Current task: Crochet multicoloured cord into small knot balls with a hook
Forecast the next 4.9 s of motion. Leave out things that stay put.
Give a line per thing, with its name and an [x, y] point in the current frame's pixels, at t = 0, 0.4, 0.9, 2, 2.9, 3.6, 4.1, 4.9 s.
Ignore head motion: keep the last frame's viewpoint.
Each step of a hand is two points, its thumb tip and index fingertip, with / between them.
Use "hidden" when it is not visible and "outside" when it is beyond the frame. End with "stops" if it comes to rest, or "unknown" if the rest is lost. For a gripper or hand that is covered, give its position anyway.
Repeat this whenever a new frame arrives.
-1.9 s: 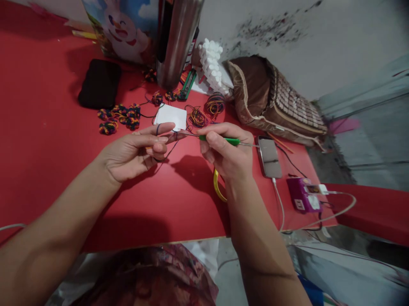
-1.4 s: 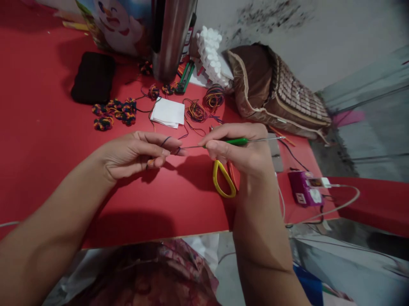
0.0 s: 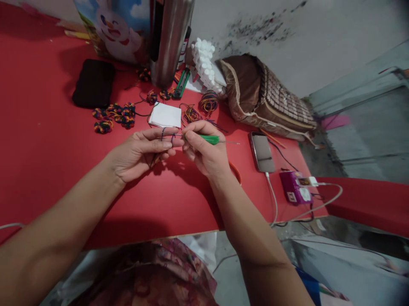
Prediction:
green-handled crochet hook: [203, 139] [204, 138] [205, 138] [196, 148] [218, 143] [200, 169] [198, 170] [222, 148]
multicoloured cord with stitches: [173, 138] [171, 134] [171, 133] [171, 132] [180, 159] [175, 134] [178, 134] [178, 147]
left hand: [174, 147]/[176, 131] [176, 145]/[177, 127] [176, 146]/[181, 121] [175, 141]/[174, 115] [180, 165]/[196, 138] [174, 145]/[179, 116] [175, 146]/[181, 118] [180, 156]/[187, 130]
right hand: [185, 129]/[186, 133] [184, 126]/[185, 131] [185, 126]/[186, 131] [179, 132]/[180, 134] [203, 120]/[197, 149] [169, 152]/[171, 157] [160, 155]/[173, 154] [212, 116]/[198, 143]

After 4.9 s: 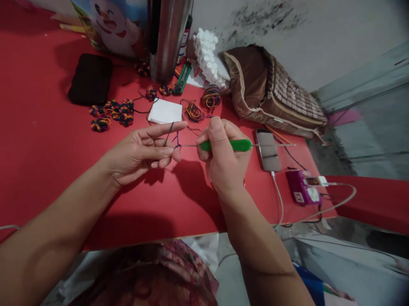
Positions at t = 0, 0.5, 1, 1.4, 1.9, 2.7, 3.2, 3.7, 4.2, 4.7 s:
green-handled crochet hook: [225, 146] [220, 141] [213, 140] [214, 137] [203, 135] [203, 136] [202, 146] [199, 146] [207, 142] [214, 140]
multicoloured cord with stitches: [178, 146] [179, 152] [179, 134] [176, 132] [167, 128] [172, 126] [173, 127] [171, 124] [169, 123] [167, 125]
left hand: [180, 156]/[188, 127] [181, 156]/[189, 130] [180, 145]/[182, 121] [177, 143]/[179, 117] [171, 137]/[173, 116] [177, 136]/[174, 108] [176, 137]/[173, 109] [171, 136]/[172, 105] [166, 134]/[170, 106] [160, 137]/[170, 106]
right hand: [214, 112]/[199, 141] [209, 108]/[198, 142] [217, 101]/[195, 131] [204, 115]/[191, 129] [193, 122]/[185, 126] [196, 120]/[187, 125] [185, 129]/[184, 128] [186, 131]/[185, 128] [198, 125]/[191, 128] [202, 127]/[194, 128]

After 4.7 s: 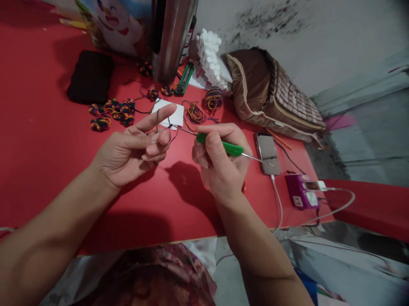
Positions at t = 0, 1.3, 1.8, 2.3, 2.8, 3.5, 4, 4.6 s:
green-handled crochet hook: [219, 144] [218, 141] [205, 139] [202, 140] [205, 144] [206, 144] [205, 143] [213, 143]
multicoloured cord with stitches: [170, 127] [174, 135] [178, 137] [177, 136] [180, 153] [180, 155] [180, 150] [183, 150]
left hand: [162, 139]/[173, 107] [179, 149]/[185, 124] [180, 149]/[185, 126] [173, 147]/[183, 126] [175, 156]/[189, 136] [174, 147]/[183, 127] [173, 145]/[180, 130] [178, 150]/[186, 123]
right hand: [208, 131]/[199, 131] [212, 122]/[199, 133] [198, 118]/[187, 130] [197, 121]/[187, 131] [196, 114]/[191, 145] [196, 112]/[192, 147] [195, 112]/[191, 144] [208, 107]/[197, 141]

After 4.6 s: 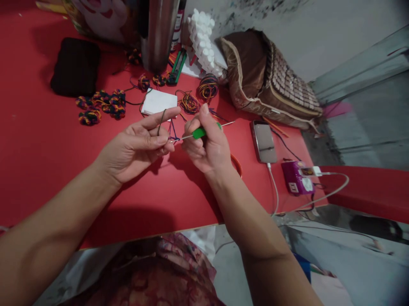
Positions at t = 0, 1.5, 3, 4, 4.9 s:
green-handled crochet hook: [206, 131] [187, 156] [203, 130] [193, 150] [194, 146]
multicoloured cord with stitches: [175, 139] [170, 121] [169, 123] [169, 125] [170, 129]
left hand: [170, 139]/[178, 111] [171, 126]/[168, 99] [172, 130]/[168, 102] [168, 129]/[167, 102] [173, 131]/[170, 100]
right hand: [199, 93]/[190, 130] [157, 142]/[158, 135] [214, 87]/[186, 119] [184, 138]/[165, 133] [175, 133]/[168, 127]

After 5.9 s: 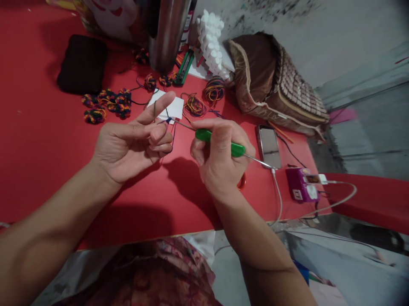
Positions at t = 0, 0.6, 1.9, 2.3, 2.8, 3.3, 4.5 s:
green-handled crochet hook: [220, 142] [226, 139] [219, 135] [224, 140] [196, 161] [202, 153] [224, 136]
multicoloured cord with stitches: [169, 121] [168, 132] [178, 145] [175, 142] [175, 127] [177, 131] [175, 135]
left hand: [159, 125]/[171, 94] [153, 134]/[177, 104] [172, 149]/[189, 130] [176, 146]/[186, 129] [172, 133]/[177, 108] [175, 135]/[180, 114] [172, 137]/[183, 119]
right hand: [216, 119]/[189, 128] [253, 109]/[192, 133] [228, 95]/[191, 134] [226, 109]/[193, 139] [170, 160]/[169, 134] [185, 140]/[172, 141] [236, 104]/[193, 134]

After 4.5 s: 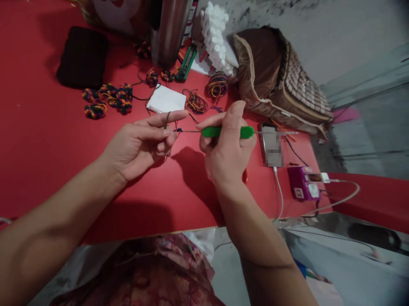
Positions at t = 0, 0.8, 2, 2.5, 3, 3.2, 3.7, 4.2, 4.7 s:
green-handled crochet hook: [228, 132] [219, 128] [215, 134] [207, 145] [211, 137] [214, 137] [218, 137] [219, 136] [208, 132]
multicoloured cord with stitches: [178, 131] [179, 125] [179, 123] [180, 123] [171, 121] [167, 120] [165, 124] [163, 130] [179, 132]
left hand: [174, 133]/[186, 114] [180, 133]/[186, 107] [178, 127]/[182, 101] [175, 129]/[180, 103] [163, 124]/[176, 100] [157, 125]/[175, 98] [150, 122]/[178, 95] [147, 124]/[179, 100] [174, 138]/[189, 118]
right hand: [241, 98]/[196, 130] [242, 93]/[195, 120] [205, 107]/[191, 118] [191, 128]/[176, 126] [206, 112]/[186, 122] [216, 106]/[188, 123] [219, 110]/[190, 128] [237, 107]/[192, 129] [210, 100]/[182, 123]

